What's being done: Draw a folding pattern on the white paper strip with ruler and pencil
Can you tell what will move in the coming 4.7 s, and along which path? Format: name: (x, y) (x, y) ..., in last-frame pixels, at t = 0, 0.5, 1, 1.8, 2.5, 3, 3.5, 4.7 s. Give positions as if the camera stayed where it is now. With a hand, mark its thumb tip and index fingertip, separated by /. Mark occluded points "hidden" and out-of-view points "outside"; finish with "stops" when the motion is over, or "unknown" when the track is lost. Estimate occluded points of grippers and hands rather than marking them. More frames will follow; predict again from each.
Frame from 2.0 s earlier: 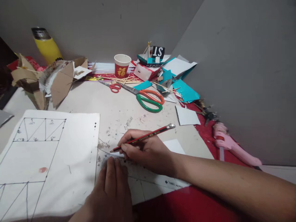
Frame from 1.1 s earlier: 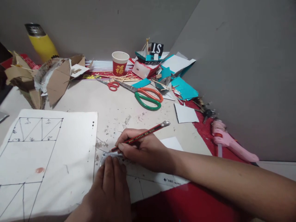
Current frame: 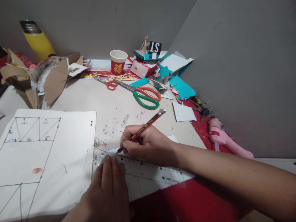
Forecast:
red and black pencil: (141, 131) (149, 134) (161, 138) (214, 157) (189, 210) (189, 142) (163, 158) hidden
clear plastic ruler: (146, 170) (147, 170) (146, 171) (147, 178) hidden (170, 149) hidden hidden
white paper strip with pencil lines: (148, 170) (148, 170) (148, 170) (148, 170) (147, 170) (146, 165) (141, 169) hidden
left hand: (131, 191)/(121, 168) (131, 193)/(123, 168) (130, 192)/(122, 167) (128, 195)/(123, 175) (109, 153)/(105, 146) (109, 157)/(108, 144) unknown
right hand: (125, 148)/(128, 150) (132, 150)/(135, 153) (140, 152)/(145, 158) (165, 147)/(156, 148) (185, 192)/(157, 185) (191, 132)/(178, 123) (145, 150)/(142, 150) unknown

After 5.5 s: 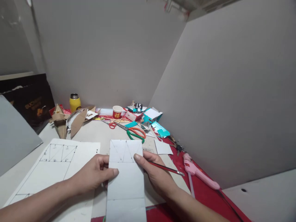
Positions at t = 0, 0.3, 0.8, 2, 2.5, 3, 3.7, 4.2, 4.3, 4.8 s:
red and black pencil: (163, 167) (163, 170) (163, 171) (161, 172) (160, 172) (159, 172) (160, 170) (164, 164) (164, 160) (166, 161)
white paper strip with pencil lines: (126, 182) (126, 185) (127, 184) (125, 175) (125, 176) (125, 176) (121, 182) (123, 168) (120, 158) (113, 147)
left hand: (124, 172)/(123, 175) (125, 170)/(128, 169) (124, 168)/(128, 166) (115, 148)/(110, 159) (120, 156)/(115, 164) (118, 155)/(120, 154) (121, 161)/(124, 158) (122, 164)/(125, 161) (118, 157)/(120, 153) (112, 152)/(111, 141)
right hand: (135, 154)/(131, 157) (135, 159)/(129, 158) (135, 158)/(130, 163) (136, 159)/(130, 160) (135, 160)/(131, 162) (133, 162)/(127, 166) (134, 160)/(135, 171) (141, 150)/(138, 156) (144, 148)/(140, 150) (150, 143)/(141, 145)

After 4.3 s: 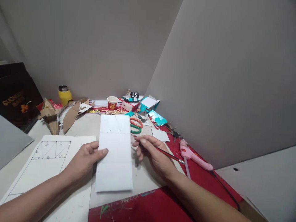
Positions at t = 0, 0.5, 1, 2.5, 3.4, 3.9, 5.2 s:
red and black pencil: (160, 150) (162, 151) (147, 152) (153, 167) (153, 169) (159, 176) (136, 194)
clear plastic ruler: (139, 140) (139, 140) (130, 140) (120, 161) (126, 159) (128, 152) (132, 157)
white paper strip with pencil lines: (115, 151) (107, 140) (109, 141) (117, 162) (117, 158) stops
left hand: (112, 150)/(115, 146) (106, 146)/(106, 134) (108, 147)/(106, 137) (110, 152)/(110, 151) (114, 160)/(116, 163) (113, 154)/(112, 160) (111, 156)/(115, 159)
right hand: (139, 139)/(135, 141) (145, 134)/(136, 136) (142, 147)/(134, 140) (138, 162)/(132, 160) (138, 164)/(131, 164) (142, 174)/(134, 168) (134, 206)/(126, 203)

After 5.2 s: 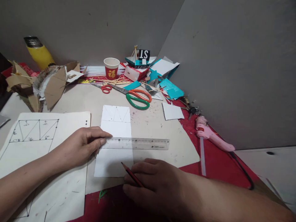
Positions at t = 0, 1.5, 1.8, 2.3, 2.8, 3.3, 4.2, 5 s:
red and black pencil: (138, 181) (137, 180) (137, 162) (175, 164) (158, 161) (157, 164) (155, 166) (155, 167)
clear plastic ruler: (136, 144) (135, 143) (135, 143) (132, 143) (129, 143) stops
right hand: (136, 195)/(125, 190) (136, 197)/(125, 191) (137, 188)/(122, 175) (131, 154)/(124, 154) (127, 153)/(128, 157) (126, 153)/(126, 158) (125, 153)/(124, 159) (124, 152)/(123, 159)

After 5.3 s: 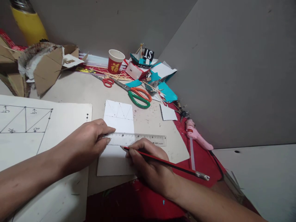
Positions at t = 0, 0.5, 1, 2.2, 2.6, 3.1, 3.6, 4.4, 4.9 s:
red and black pencil: (164, 162) (164, 163) (164, 163) (195, 179) (162, 159) (173, 164) (163, 154) (192, 186) (170, 169)
clear plastic ruler: (134, 139) (134, 140) (133, 140) (132, 130) (135, 148) (144, 144) (138, 142) (158, 147) (142, 150)
left hand: (109, 137)/(115, 143) (109, 137)/(117, 141) (110, 137)/(116, 141) (110, 133)/(112, 131) (121, 148)/(118, 144) (112, 127)/(111, 126) (120, 141)/(117, 147) (116, 133)/(111, 141) (126, 153)/(126, 153)
right hand: (131, 150)/(131, 157) (131, 149)/(131, 157) (132, 149)/(130, 156) (165, 146)/(154, 140) (142, 152)/(141, 131) (157, 152)/(151, 141) (150, 144)/(145, 140) (174, 161)/(165, 162) (154, 151)/(147, 154)

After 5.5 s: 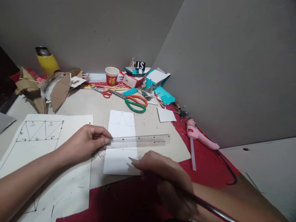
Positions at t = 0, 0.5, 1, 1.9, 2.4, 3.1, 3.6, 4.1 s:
red and black pencil: (180, 191) (126, 168) (145, 180) (156, 158) (156, 178) (142, 150) stops
clear plastic ruler: (138, 141) (139, 142) (138, 144) (132, 146) (130, 158) (129, 156) stops
left hand: (112, 141)/(112, 144) (114, 138)/(115, 142) (113, 139)/(116, 141) (113, 141)/(113, 141) (113, 190)/(124, 172) (125, 184)/(119, 165) (121, 184)/(120, 162) (123, 185)/(121, 162)
right hand: (159, 187)/(134, 165) (137, 185)/(119, 170) (129, 178)/(118, 168) (136, 152)/(134, 134) (139, 163)/(132, 156) (136, 159)/(132, 155) stops

